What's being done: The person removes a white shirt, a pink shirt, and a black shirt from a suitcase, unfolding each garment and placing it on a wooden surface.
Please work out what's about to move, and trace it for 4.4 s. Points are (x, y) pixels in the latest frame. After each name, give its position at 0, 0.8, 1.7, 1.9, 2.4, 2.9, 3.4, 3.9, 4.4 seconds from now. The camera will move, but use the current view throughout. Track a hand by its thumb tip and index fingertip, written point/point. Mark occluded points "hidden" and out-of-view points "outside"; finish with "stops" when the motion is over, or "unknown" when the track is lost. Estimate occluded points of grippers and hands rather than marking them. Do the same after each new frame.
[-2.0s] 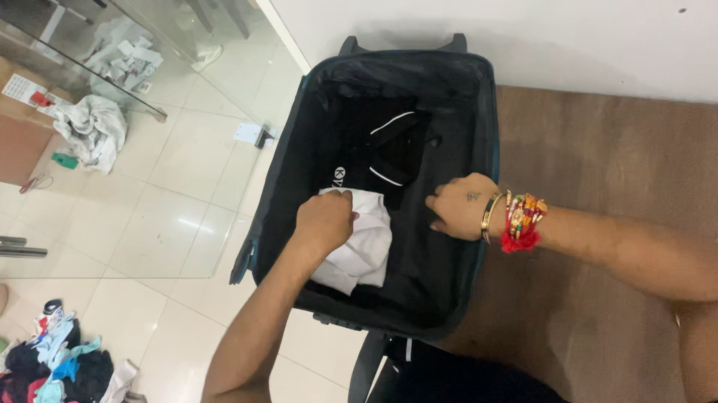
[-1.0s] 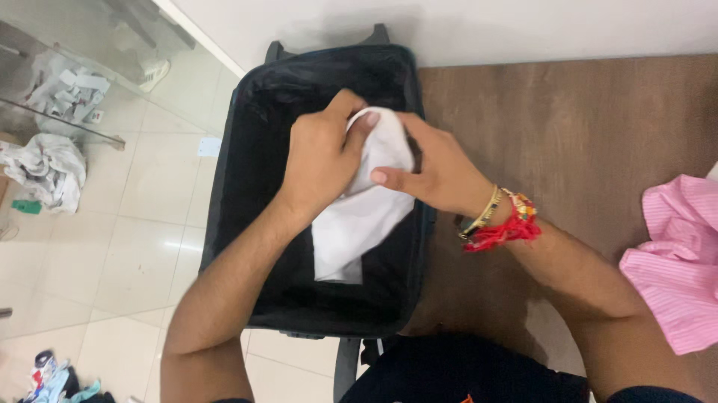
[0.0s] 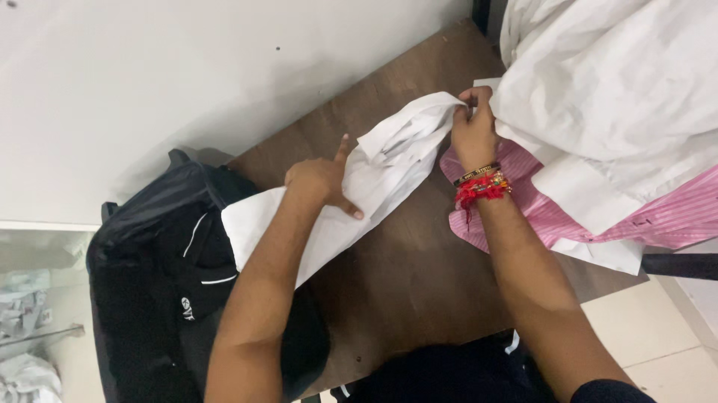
white button-up shirt: (370, 179) (423, 222) (422, 203) (416, 204) stops
left hand: (356, 224)/(346, 134) (437, 197)/(424, 178) (400, 166)/(387, 157) (395, 158)/(390, 158) (395, 162)/(378, 156) (401, 157)/(384, 148) (400, 162)/(390, 141) (406, 160)/(397, 159) (395, 158)/(392, 160)
right hand: (460, 108)/(465, 94) (430, 60)/(433, 39) (415, 153)/(409, 141) (403, 164)/(392, 143) (402, 164)/(393, 146) (405, 156)/(401, 144) (398, 159)/(402, 155) (406, 145)/(411, 148) (399, 162)/(405, 153)

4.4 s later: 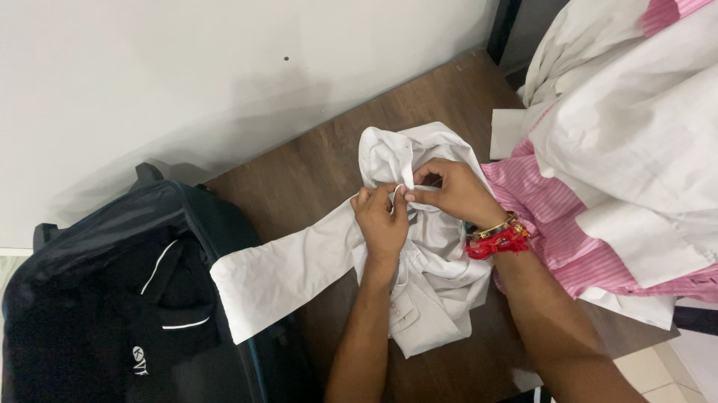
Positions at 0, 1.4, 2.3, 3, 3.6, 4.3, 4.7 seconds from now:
white button-up shirt: (422, 242) (429, 232) (425, 234) (411, 225) stops
left hand: (405, 189)/(401, 190) (428, 209)/(425, 195) (415, 205)/(408, 203) (384, 198)/(372, 190) (412, 199)/(400, 196) (404, 201)/(409, 201) (402, 206)/(404, 204)
right hand: (409, 193)/(416, 184) (431, 156)/(433, 158) (411, 200)/(417, 194) (430, 162)/(428, 169) (410, 189)/(422, 187) (417, 190)/(421, 200) (414, 195)/(416, 204)

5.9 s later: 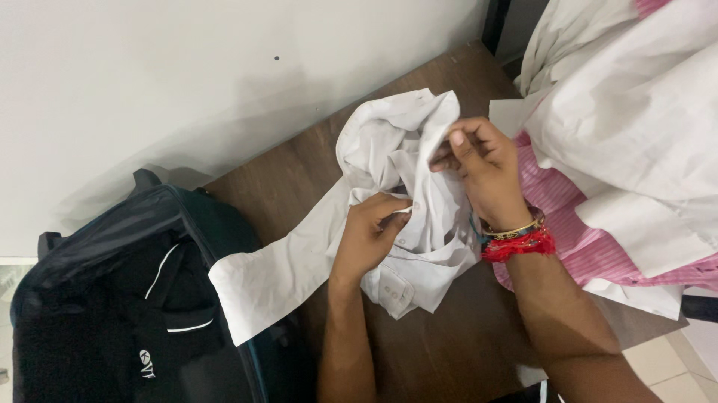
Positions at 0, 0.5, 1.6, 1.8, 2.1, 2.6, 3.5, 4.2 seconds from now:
white button-up shirt: (415, 207) (398, 186) (401, 197) (403, 193) (401, 193) (397, 189) (400, 195) (433, 248)
left hand: (407, 218)/(412, 203) (409, 213)/(402, 192) (365, 207)/(357, 203) (399, 221)/(391, 180) (409, 209)/(398, 196) (405, 215)/(391, 180) (329, 207)/(340, 198) (353, 176)/(332, 180)
right hand: (457, 136)/(449, 136) (401, 214)/(415, 201) (438, 154)/(434, 163) (439, 146)/(435, 154) (426, 156)/(425, 152) (401, 203)/(410, 199) (456, 147)/(456, 149) (625, 296)/(638, 311)

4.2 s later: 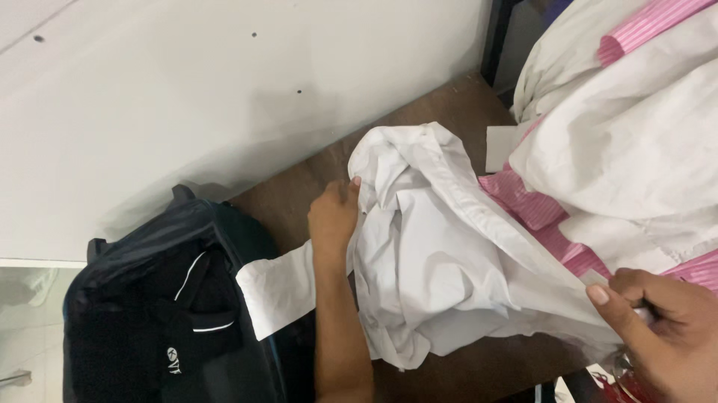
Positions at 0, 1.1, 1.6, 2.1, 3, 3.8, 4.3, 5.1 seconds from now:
white button-up shirt: (432, 246) (407, 344) outside (309, 97) hidden hidden hidden (645, 115)
pink striped shirt: (544, 224) (544, 224) (544, 224) (544, 224) (544, 224) (544, 224) (544, 224) (556, 257)
left hand: (363, 184)/(345, 187) (325, 186)/(314, 164) outside outside (406, 168)/(377, 168) outside (634, 205)/(637, 102) (360, 260)/(326, 249)
right hand: (595, 287)/(607, 301) (432, 138)/(446, 133) (448, 193)/(452, 179) (477, 17)/outside (672, 241)/(631, 209) outside (636, 161)/(666, 93) (538, 156)/(542, 122)

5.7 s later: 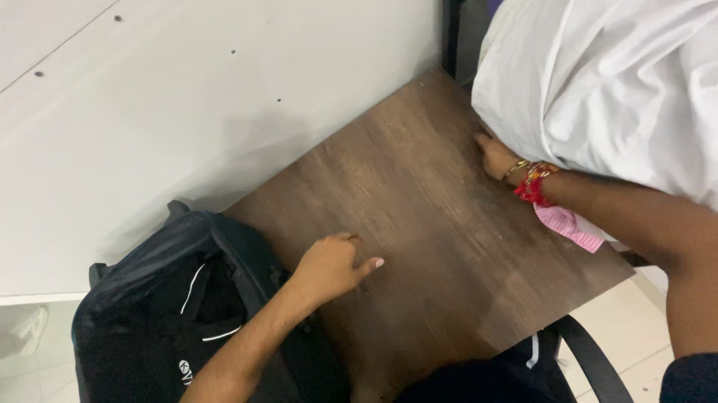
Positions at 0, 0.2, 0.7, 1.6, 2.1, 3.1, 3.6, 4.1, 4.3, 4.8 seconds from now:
black polo shirt: (193, 325) (193, 325) (193, 325) (193, 325) (193, 325) (211, 312) (342, 236) (447, 215) (439, 218) (433, 220)
pink striped shirt: (567, 224) outside stops
left hand: (380, 264)/(349, 259) (397, 272)/(377, 254) (433, 278)/(432, 228) (366, 308)/(357, 264) (221, 331)/(214, 303) (193, 294)/(182, 287) (273, 239)/(266, 188) (375, 198)/(362, 193) (392, 178)/(379, 178) (388, 206)/(387, 197)
right hand: (480, 168)/(477, 145) (453, 193)/(457, 173) (539, 185)/(561, 181) (419, 247)/(430, 216) (273, 373)/(252, 332) (252, 360)/(238, 302) (367, 191)/(350, 180) (477, 209)/(490, 186) (464, 219)/(483, 206) (473, 204)/(485, 201)

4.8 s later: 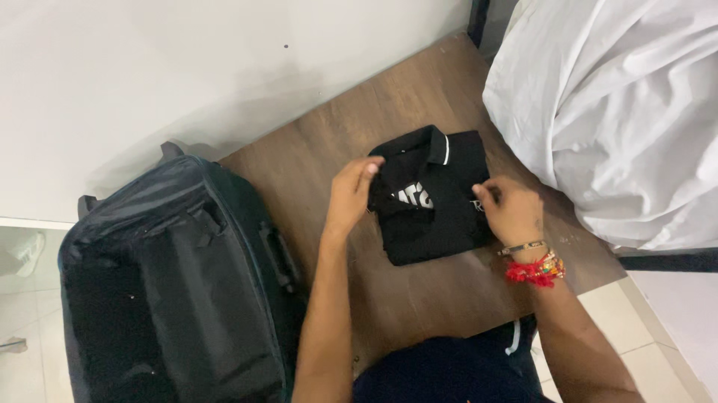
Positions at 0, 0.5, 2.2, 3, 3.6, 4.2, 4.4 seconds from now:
black polo shirt: (432, 199) (437, 202) (378, 110) (406, 100) (402, 204) (397, 220) (397, 220)
left hand: (387, 179)/(387, 169) (395, 181)/(384, 138) (194, 7)/outside (163, 26)/(167, 7) (289, 175)/(287, 175) (276, 316)/(274, 279) (272, 345)/(259, 301)
right hand: (475, 188)/(487, 187) (455, 152)/(457, 144) (533, 29)/outside (623, 190)/(639, 140) (416, 339)/(422, 325) (306, 347)/(306, 320) (277, 355)/(267, 311)

